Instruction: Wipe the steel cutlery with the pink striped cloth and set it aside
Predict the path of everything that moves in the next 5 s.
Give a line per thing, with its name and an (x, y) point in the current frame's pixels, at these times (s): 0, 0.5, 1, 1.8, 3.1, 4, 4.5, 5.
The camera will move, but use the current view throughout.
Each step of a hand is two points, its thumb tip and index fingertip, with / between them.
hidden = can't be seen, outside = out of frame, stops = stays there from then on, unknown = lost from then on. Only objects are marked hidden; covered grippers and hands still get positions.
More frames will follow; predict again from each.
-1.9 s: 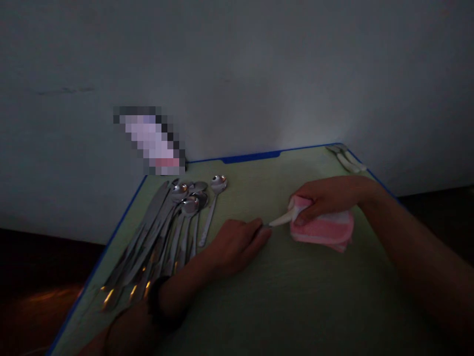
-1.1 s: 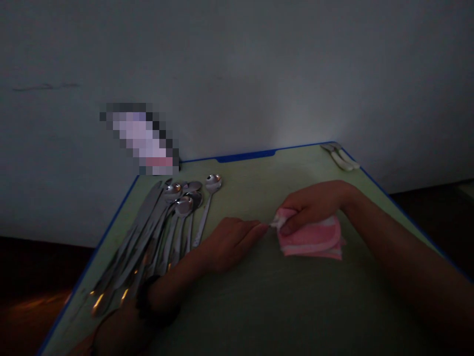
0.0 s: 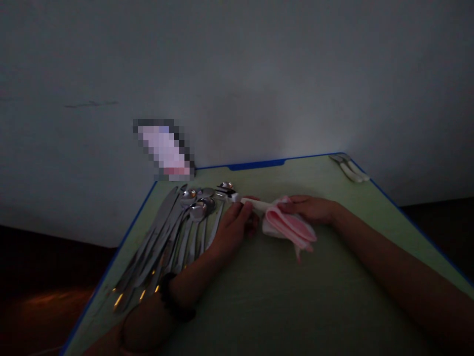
pink and white striped cloth: (287, 225) (275, 197) (274, 195) (271, 192) (264, 200) (280, 207) (278, 201) (299, 202)
white-handled fork: (248, 203) (250, 206) (255, 207) (259, 213) hidden (253, 197) (341, 179) (332, 169)
left hand: (252, 204)/(257, 203) (247, 205)/(259, 221) (255, 208)/(262, 224) (259, 210)/(265, 220) (266, 224)/(266, 222) (256, 212)/(261, 209) (311, 199)/(310, 212) (295, 206)/(296, 205)
right hand: (280, 206)/(276, 215) (287, 185)/(272, 182) unknown

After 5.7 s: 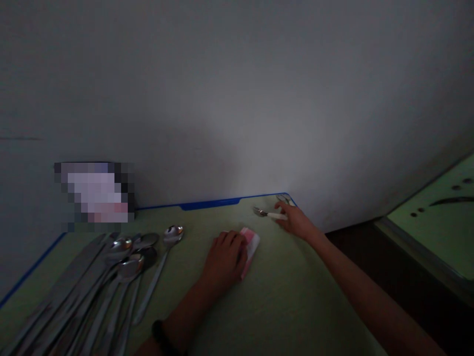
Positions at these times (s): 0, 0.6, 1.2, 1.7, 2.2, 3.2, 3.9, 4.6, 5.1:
pink and white striped cloth: (249, 245) (249, 245) (249, 245) (249, 245) (249, 245) (204, 256) (203, 257) (222, 249) (250, 213)
white-handled fork: (270, 215) (272, 223) (279, 208) (281, 204) (281, 205) (283, 210) stops
long steel spoon: (159, 268) (159, 268) (159, 268) (159, 268) (159, 268) (159, 268) (159, 268) (192, 273) (202, 269)
left hand: (245, 249)/(247, 247) (245, 249)/(247, 247) (245, 249)/(247, 247) (245, 249)/(247, 248) (245, 249)/(247, 248) (123, 285)/(123, 274) (172, 254)/(161, 247) (179, 302)/(181, 294) (204, 278)/(209, 296)
right hand: (278, 221)/(275, 211) (276, 221)/(288, 243) (280, 217)/(288, 219) (282, 212)/(286, 214) (279, 214)/(287, 206) (219, 239)/(224, 240) (220, 241)/(223, 241) (240, 232)/(239, 226) (255, 221)/(253, 223)

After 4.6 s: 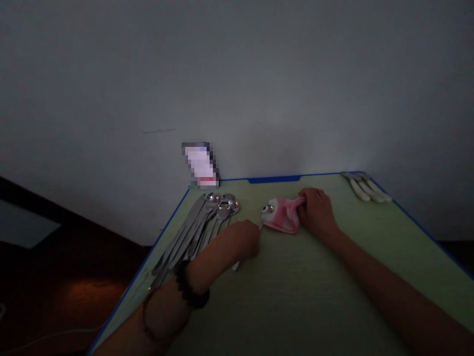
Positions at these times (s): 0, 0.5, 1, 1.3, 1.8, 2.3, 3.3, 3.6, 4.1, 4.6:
pink and white striped cloth: (284, 215) (313, 182) (284, 206) (295, 197) (291, 198) (294, 201) (290, 206) (283, 210) (278, 210) (279, 217)
long steel spoon: (259, 229) (267, 227) (270, 220) (268, 217) (274, 224) (274, 226) (269, 223) (278, 231) (273, 226) (274, 233)
left hand: (252, 246)/(252, 242) (270, 232)/(274, 249) (269, 227)/(272, 241) (265, 222)/(269, 239) (268, 229)/(273, 244) (270, 231)/(273, 246) (268, 229)/(270, 243) (273, 238)/(276, 251) (269, 232)/(272, 247) (272, 240)/(276, 246)
right hand: (301, 204)/(301, 199) (320, 193)/(317, 195) (299, 208)/(292, 207) (314, 198)/(306, 192) (303, 198)/(297, 196) (298, 199)/(291, 197) (295, 201)/(288, 196) (288, 205)/(285, 206) (290, 217)/(287, 209) (285, 210)/(282, 212)

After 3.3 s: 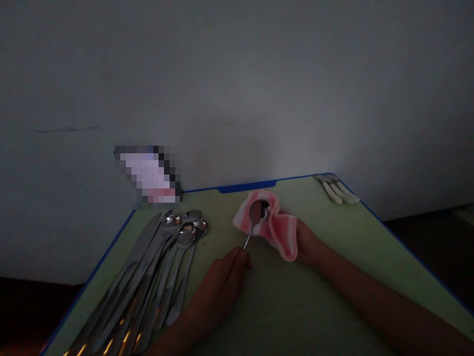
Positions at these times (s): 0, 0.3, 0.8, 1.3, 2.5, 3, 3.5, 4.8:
pink and white striped cloth: (271, 223) (263, 228) (257, 229) (258, 238) (266, 224) (256, 229) (266, 216) (260, 216)
long steel spoon: (247, 241) (257, 250) (252, 244) (253, 253) (261, 250) (255, 251) (259, 246) (256, 246)
left hand: (246, 254)/(250, 270) (253, 265)/(257, 279) (248, 257)/(252, 275) (251, 267)/(257, 271) (255, 272)/(258, 287) (254, 267)/(259, 278) (256, 266)/(252, 292) (256, 269)/(250, 293)
right hand: (275, 216)/(267, 210) (268, 222)/(264, 222) (270, 234)/(267, 225) (265, 228)/(262, 229) (279, 210)/(269, 218) (269, 219)/(259, 224) (274, 209)/(267, 209) (268, 216)/(264, 211)

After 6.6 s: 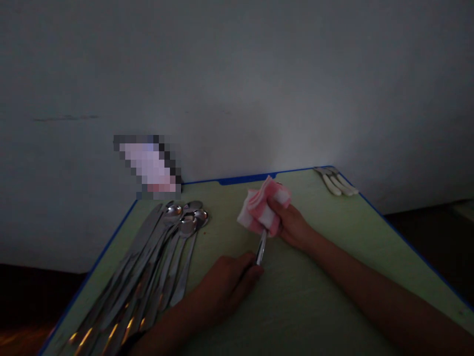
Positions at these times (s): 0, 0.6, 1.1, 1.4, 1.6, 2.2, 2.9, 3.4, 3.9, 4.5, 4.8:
pink and white striped cloth: (264, 207) (270, 201) (274, 204) (262, 218) (258, 221) (259, 218) (266, 210) (273, 206) (270, 206) stops
long steel spoon: (263, 240) (263, 236) (261, 230) (263, 225) (262, 223) (262, 228) (259, 242) (263, 239) (263, 238) (270, 239) (269, 240)
left hand: (260, 270)/(255, 283) (259, 276)/(250, 294) (253, 253)/(248, 271) (255, 252)/(251, 268) (256, 254)/(250, 271) (259, 265)/(251, 280) (253, 279)/(261, 273) (252, 285)/(262, 277) (260, 268)/(261, 274) (268, 288)/(260, 287) (270, 290)/(262, 278)
right hand: (271, 200)/(262, 198) (277, 195)/(271, 194) (275, 198)/(270, 197) (267, 213)/(261, 222) (261, 219)/(257, 226) (265, 211)/(258, 216) (267, 213)/(267, 199) (272, 203)/(267, 200) (272, 208)/(271, 198) (276, 198)/(272, 192) (274, 199)/(270, 193)

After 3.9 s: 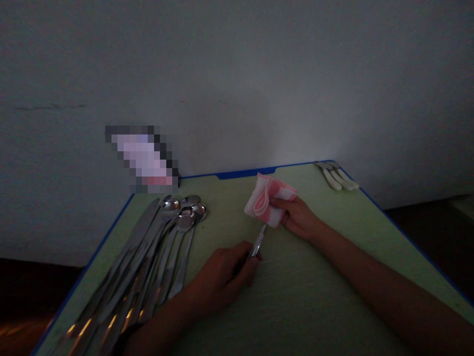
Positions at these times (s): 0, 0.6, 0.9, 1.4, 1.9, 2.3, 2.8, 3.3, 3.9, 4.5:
left hand: (258, 262)/(259, 268) (267, 282)/(258, 280) (268, 284)/(260, 272) (267, 281)/(256, 266) (262, 275)/(253, 273) (253, 268)/(260, 265) (248, 255)/(253, 270) (246, 257)/(252, 272) (248, 253)/(252, 273) (249, 262)/(251, 279)
right hand: (271, 202)/(270, 192) (275, 192)/(271, 186) (273, 193)/(269, 187) (274, 193)/(270, 186) (274, 192)/(270, 186) (273, 193)/(271, 187) (273, 193)/(270, 187) (272, 194)/(270, 188) (273, 195)/(269, 188) (277, 189)/(271, 186)

